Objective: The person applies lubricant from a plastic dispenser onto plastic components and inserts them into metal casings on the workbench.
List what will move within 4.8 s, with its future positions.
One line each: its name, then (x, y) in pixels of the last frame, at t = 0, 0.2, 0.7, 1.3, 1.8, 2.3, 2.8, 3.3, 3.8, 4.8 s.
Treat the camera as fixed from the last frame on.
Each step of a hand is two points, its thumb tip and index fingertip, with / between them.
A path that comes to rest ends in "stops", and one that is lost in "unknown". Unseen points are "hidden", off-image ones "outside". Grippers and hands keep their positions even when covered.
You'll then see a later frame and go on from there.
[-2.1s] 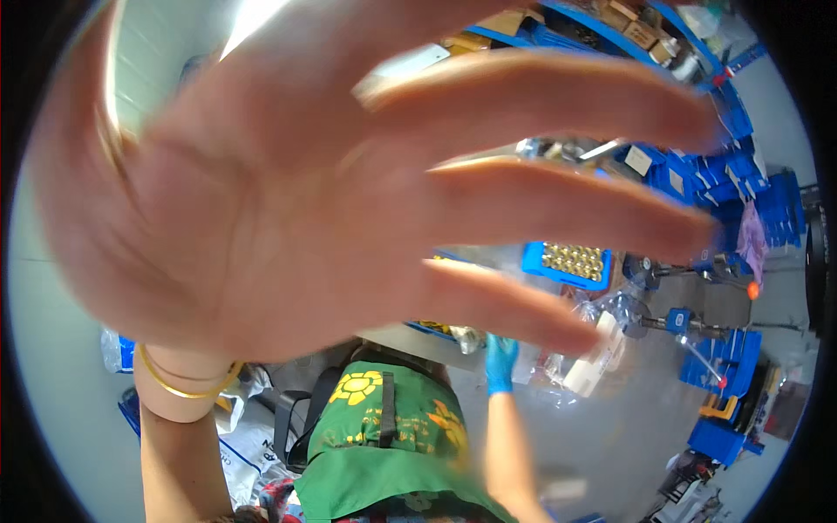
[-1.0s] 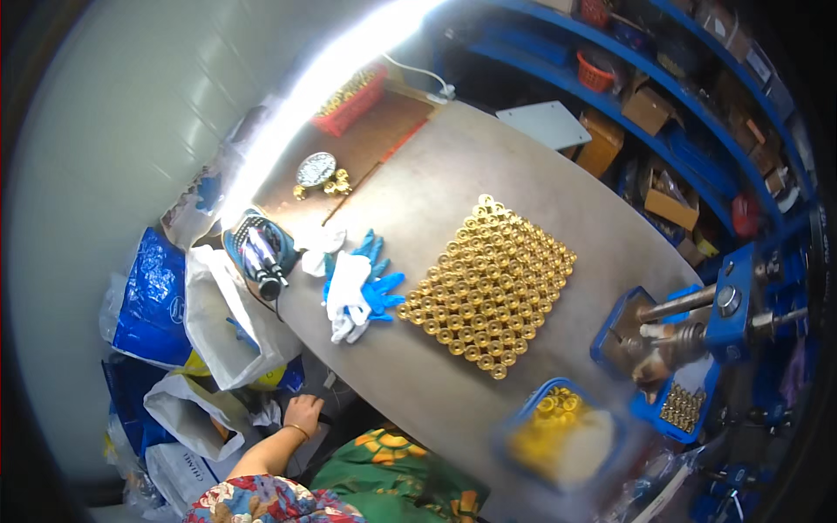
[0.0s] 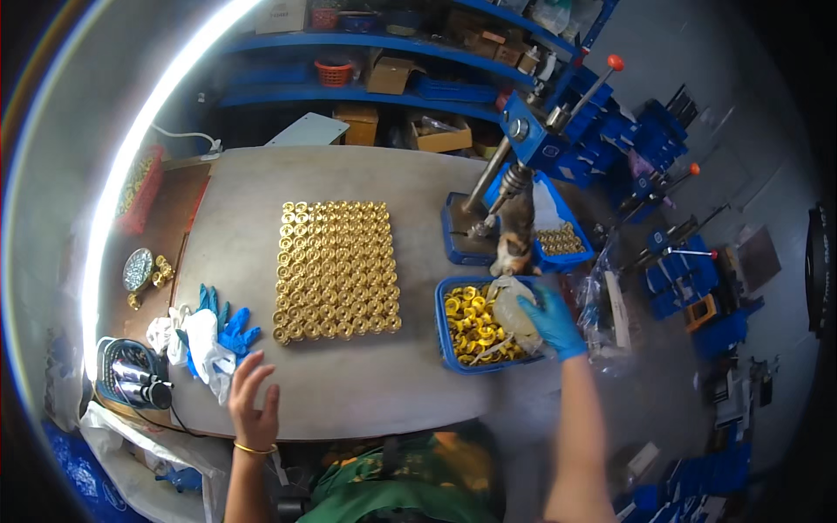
blue basket of yellow parts: (489, 323) (491, 326) (490, 324) (477, 349) (456, 363) (457, 366) (463, 352) (471, 342) stops
clear piping bag of lubricant: (515, 311) (515, 314) (505, 320) (504, 340) (509, 362) (498, 360) (504, 345) (503, 336) (529, 341) (444, 347)
left hand: (274, 388)/(269, 371) (236, 350)/(240, 317) (439, 349)/(430, 332) (435, 378)/(420, 343) (404, 357)/(393, 329) (407, 368)/(392, 332) (439, 376)/(407, 337) (446, 366)/(419, 328) (430, 342)/(426, 330) (361, 338)/(369, 345)
right hand: (528, 302)/(534, 287) (508, 311)/(511, 292) (493, 349)/(492, 318) (497, 353)/(501, 319) (498, 376)/(498, 349) (490, 354)/(487, 343) (496, 331)/(499, 314) (491, 327)/(494, 311) (523, 327)/(520, 319) (434, 343)/(426, 347)

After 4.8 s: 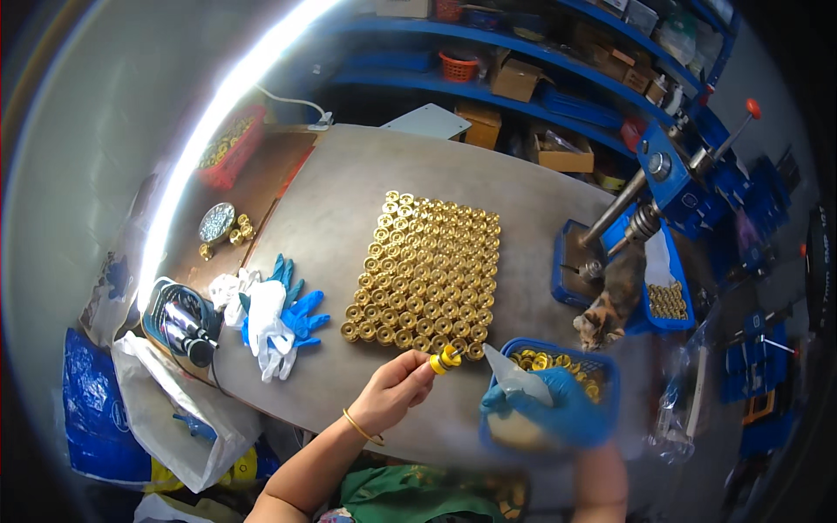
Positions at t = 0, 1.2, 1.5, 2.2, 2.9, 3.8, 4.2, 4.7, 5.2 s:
clear piping bag of lubricant: (519, 403) (504, 413) (502, 415) (509, 416) (520, 397) (504, 410) stops
yellow plastic spool component: (445, 360) (453, 373) (453, 373) (455, 380) (501, 373) (463, 356) (465, 362) (466, 363) (465, 370)
left hand: (431, 366)/(437, 375) (441, 377)/(447, 372) (441, 375)/(450, 376) (443, 377)/(454, 380) (485, 396)/(476, 376) (450, 364)/(446, 355) (450, 368)/(451, 366) (453, 362)/(460, 369) (454, 365)/(463, 379)
right hand: (511, 401)/(499, 401) (492, 407)/(501, 431) (492, 408)/(501, 432) (517, 407)/(510, 427) (502, 384)/(504, 354) (515, 383)/(507, 413) stops

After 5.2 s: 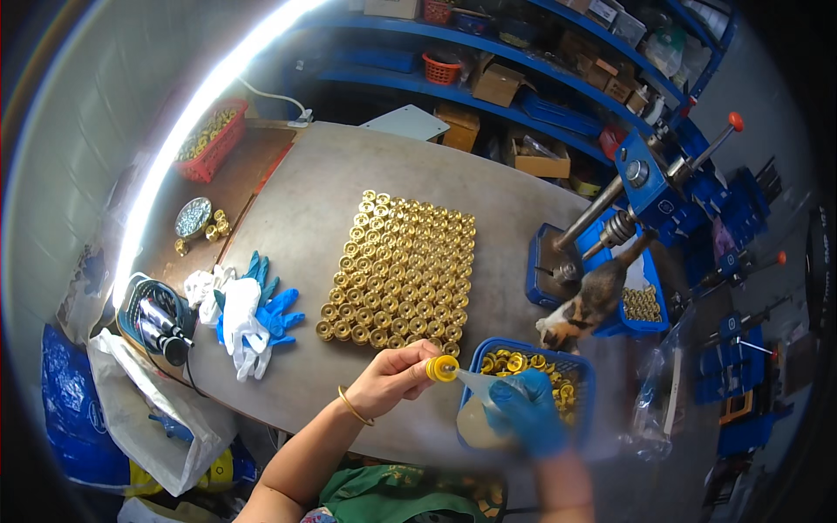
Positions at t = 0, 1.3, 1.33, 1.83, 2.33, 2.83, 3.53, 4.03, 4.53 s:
clear piping bag of lubricant: (484, 409) (496, 420) (495, 420) (499, 414) (551, 408) (573, 410) (583, 403) (564, 411) (562, 411)
calico kitten: (591, 299) (591, 299) (591, 299) (591, 299) (591, 299) (591, 299) (591, 299) (591, 299) (567, 303)
yellow plastic spool component: (442, 369) (371, 190) stops
left hand: (431, 364)/(440, 378) (370, 184)/(367, 183) (370, 186)/(367, 185) (367, 188)/(365, 188) (366, 188)/(363, 188) (371, 190)/(367, 189) (367, 223)/(366, 198) (512, 311)/(519, 320) (571, 296)/(561, 303)
right hand: (494, 386)/(489, 413) (545, 404)/(531, 399) (544, 405)/(530, 400) (554, 397)/(527, 413) (628, 401)/(602, 391) (611, 393)/(595, 408) (586, 407)/(587, 402) (539, 440)/(555, 426) (537, 444)/(550, 428)

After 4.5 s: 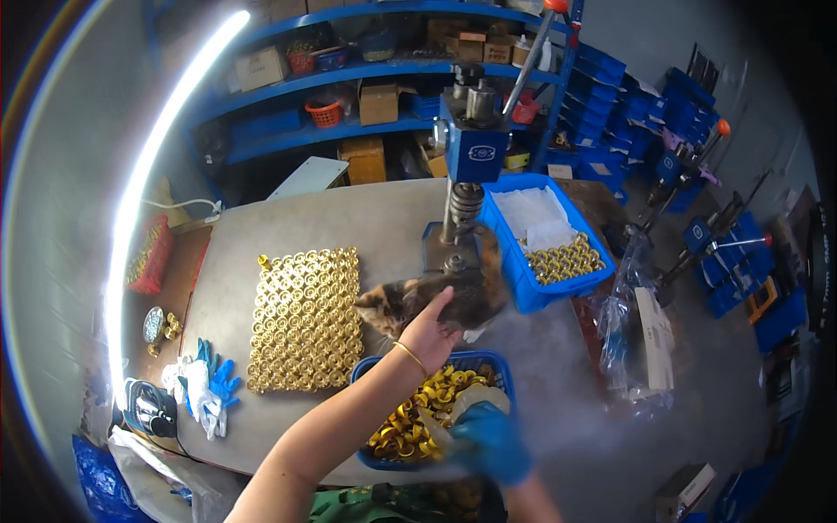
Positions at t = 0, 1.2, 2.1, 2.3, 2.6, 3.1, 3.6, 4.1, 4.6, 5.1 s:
clear piping bag of lubricant: (468, 413) (465, 415) hidden hidden hidden (467, 426) (445, 433) (477, 407) (485, 413) (450, 420)
calico kitten: (442, 301) (302, 247) hidden hidden (54, 304) (137, 354) stops
left hand: (446, 292)/(455, 298) (189, 234)/(216, 209) (38, 341)/(44, 326) (59, 323)/(68, 309) (80, 320)/(87, 315) (77, 302)/(80, 296) (158, 323)/(160, 312) (370, 408)/(371, 399) (392, 412)/(387, 409) (388, 389)/(390, 398)
right hand: (450, 453)/(454, 435) (481, 427)/(475, 413) (474, 404)/(475, 399) (479, 411)/(481, 405) (468, 411)/(474, 405) (469, 422)/(474, 409) (444, 449)/(449, 413) (478, 416)/(476, 409) (500, 406)/(486, 407) (442, 429)/(434, 434)

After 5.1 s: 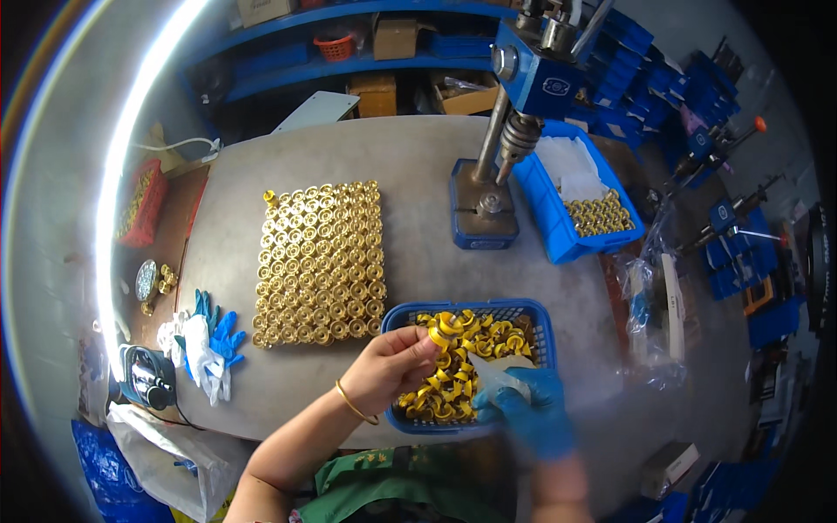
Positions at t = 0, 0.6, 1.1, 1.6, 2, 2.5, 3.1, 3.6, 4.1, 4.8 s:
clear piping bag of lubricant: (505, 379) (502, 381) (502, 382) (502, 382) (507, 386) (520, 362) (522, 354) (512, 357) stops
yellow plastic spool component: (442, 332) (453, 348) (455, 351) (452, 353) (448, 347) (511, 337) (496, 320) (483, 314) (481, 314) (475, 319)
left hand: (433, 342)/(434, 353) (440, 353)/(440, 347) (440, 346)/(446, 352) (438, 348)/(448, 359) (449, 352)/(451, 351) (486, 357)/(478, 332) (481, 321)/(480, 312) (473, 307)/(473, 304) (470, 297)/(472, 306) (467, 298)/(469, 313)
right hand: (496, 390)/(486, 394) (496, 387)/(490, 398) (495, 388)/(489, 399) (498, 386)/(490, 396) (529, 395)/(519, 383) (511, 355)/(512, 327) (525, 335)/(522, 312) (521, 343)/(507, 359) (520, 343)/(510, 364) (523, 347)/(511, 370)

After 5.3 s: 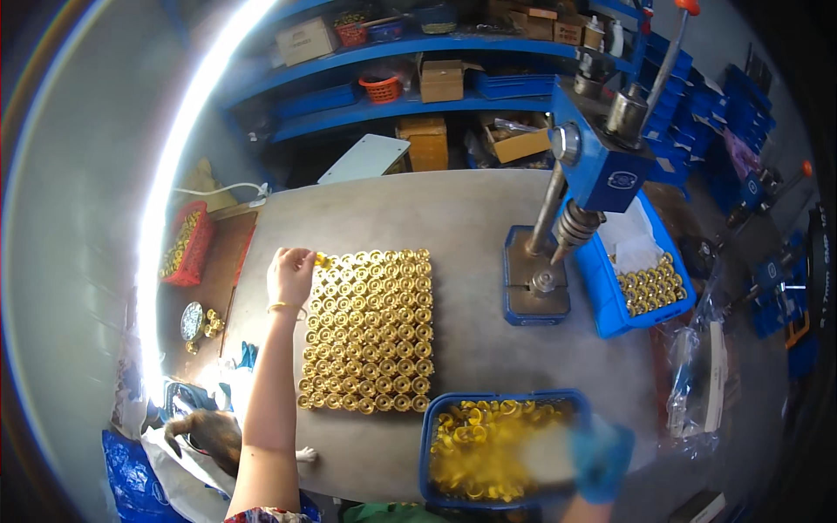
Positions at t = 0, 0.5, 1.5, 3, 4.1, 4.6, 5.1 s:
clear piping bag of lubricant: (553, 454) (559, 454) (578, 444) (555, 421) stops
calico kitten: (220, 439) (220, 439) (220, 439) (220, 439) (355, 421) outside outside
left hand: (314, 256)/(311, 259) (310, 265)/(307, 266) (316, 264)/(313, 264) (325, 231)/(309, 241) (216, 457)/(263, 479) outside outside
right hand: (608, 447)/(591, 440) (609, 442)/(602, 427) (643, 423)/(609, 442) (551, 403)/(562, 372) unknown

